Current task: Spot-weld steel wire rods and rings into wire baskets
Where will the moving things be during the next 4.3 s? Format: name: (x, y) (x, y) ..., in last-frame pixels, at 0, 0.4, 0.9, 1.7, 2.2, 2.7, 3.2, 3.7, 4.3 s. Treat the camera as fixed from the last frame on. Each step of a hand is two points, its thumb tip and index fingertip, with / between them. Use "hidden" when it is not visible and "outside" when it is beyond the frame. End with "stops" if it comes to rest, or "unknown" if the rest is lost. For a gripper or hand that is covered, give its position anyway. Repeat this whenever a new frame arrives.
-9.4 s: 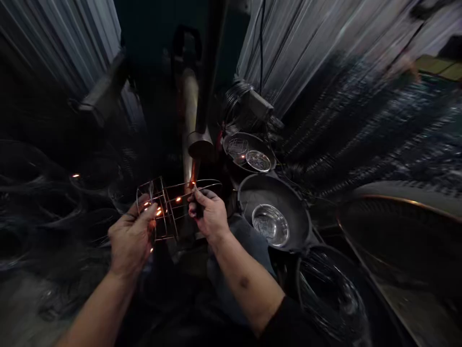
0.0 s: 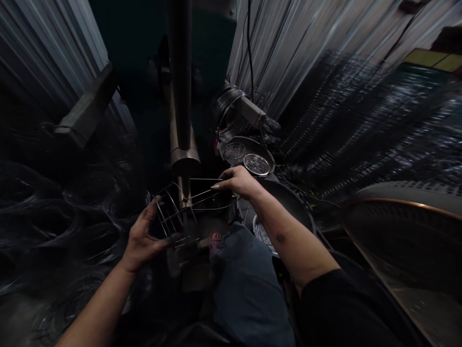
round wire basket: (174, 214) (174, 212) (176, 214) (178, 218) (170, 211) (170, 206) (172, 204) (171, 205) (172, 213)
left hand: (176, 232)/(157, 197) (178, 231)/(158, 195) (176, 231)/(159, 195) (178, 235)/(161, 197) (174, 229)/(152, 195) (174, 225)/(154, 191) (176, 222)/(156, 189) (176, 221)/(157, 190) (177, 232)/(159, 197)
right hand: (211, 189)/(217, 184) (210, 185)/(217, 182) (210, 186)/(217, 182) (237, 187)/(244, 189) (209, 194)/(215, 193) (208, 189)/(215, 189) (209, 186)/(216, 187) (209, 184)/(215, 184) (213, 188)/(218, 183)

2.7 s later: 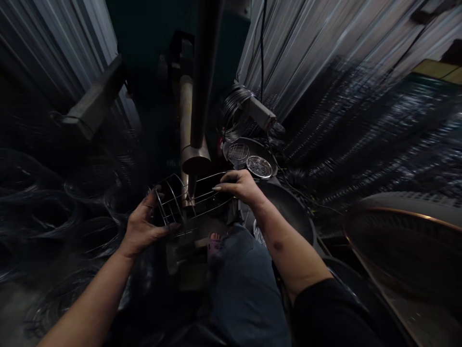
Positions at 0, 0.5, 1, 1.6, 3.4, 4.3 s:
round wire basket: (174, 203) (176, 202) (175, 202) (176, 211) (178, 253) (183, 221)
curved steel wire rods: (210, 189) (211, 187) (210, 188) (211, 194) (217, 229) (216, 200)
left hand: (176, 223)/(158, 187) (178, 220)/(159, 185) (179, 219)/(160, 186) (179, 230)/(162, 194) (179, 278)/(156, 239) (185, 242)/(166, 214)
right hand: (213, 189)/(220, 188) (214, 186)/(220, 187) (214, 184)/(220, 184) (218, 188)/(223, 183) (207, 218)/(212, 220) (208, 187)/(212, 191)

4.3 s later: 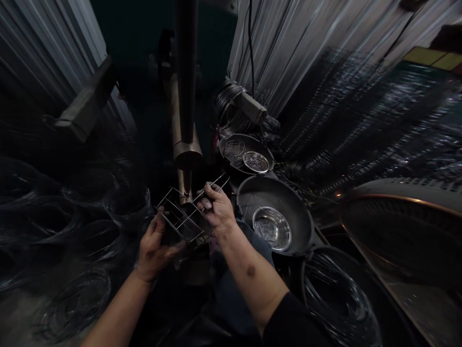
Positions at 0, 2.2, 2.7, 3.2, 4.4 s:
round wire basket: (181, 218) (175, 207) (175, 206) (177, 208) (200, 333)
curved steel wire rods: (212, 196) (205, 186) (205, 185) (207, 184) (196, 226)
left hand: (185, 238)/(164, 211) (182, 223)/(161, 197) unknown
right hand: (203, 183)/(208, 187) (197, 174)/(204, 178) (195, 172)/(202, 176) (196, 177)/(202, 180) (206, 223)/(199, 216)

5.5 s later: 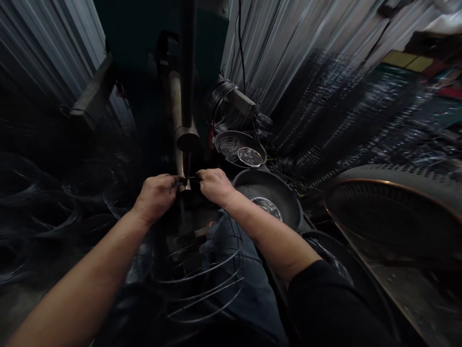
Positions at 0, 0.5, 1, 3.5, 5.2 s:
round wire basket: (199, 275) (198, 274) (198, 270) (191, 268) hidden
left hand: (179, 183)/(184, 182) (178, 182)/(183, 181) (179, 184)/(183, 181) (166, 192)/(165, 186) unknown
right hand: (200, 180)/(195, 180) (197, 179)/(193, 180) (193, 180)/(192, 181) (208, 184)/(211, 181) (260, 215)/(262, 215)

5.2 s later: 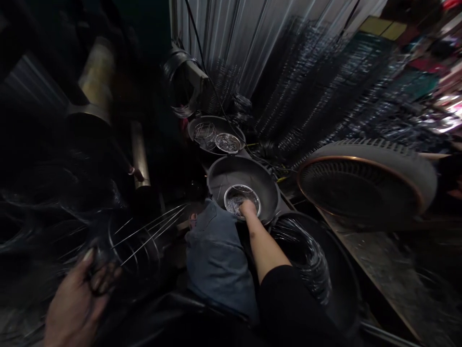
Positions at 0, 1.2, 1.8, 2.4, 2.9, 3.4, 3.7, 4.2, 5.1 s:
round wire basket: hidden (96, 246) (99, 223) (88, 219) (78, 214) (80, 222) (85, 281) (101, 285) (84, 259)
curved steel wire rods: hidden (140, 214) (138, 191) (132, 183) (120, 179) (123, 183) hidden hidden (138, 216)
small steel wire piece: hidden (138, 218) (132, 191) (129, 182) hidden hidden hidden hidden hidden
right hand: (237, 204)/(240, 204) (137, 224)/(146, 223) (131, 196)/(142, 197) (130, 182)/(137, 185) (90, 222)/(102, 216) (87, 251)/(99, 245) (106, 250)/(113, 255) (229, 203)/(230, 202) (236, 220)/(239, 218)

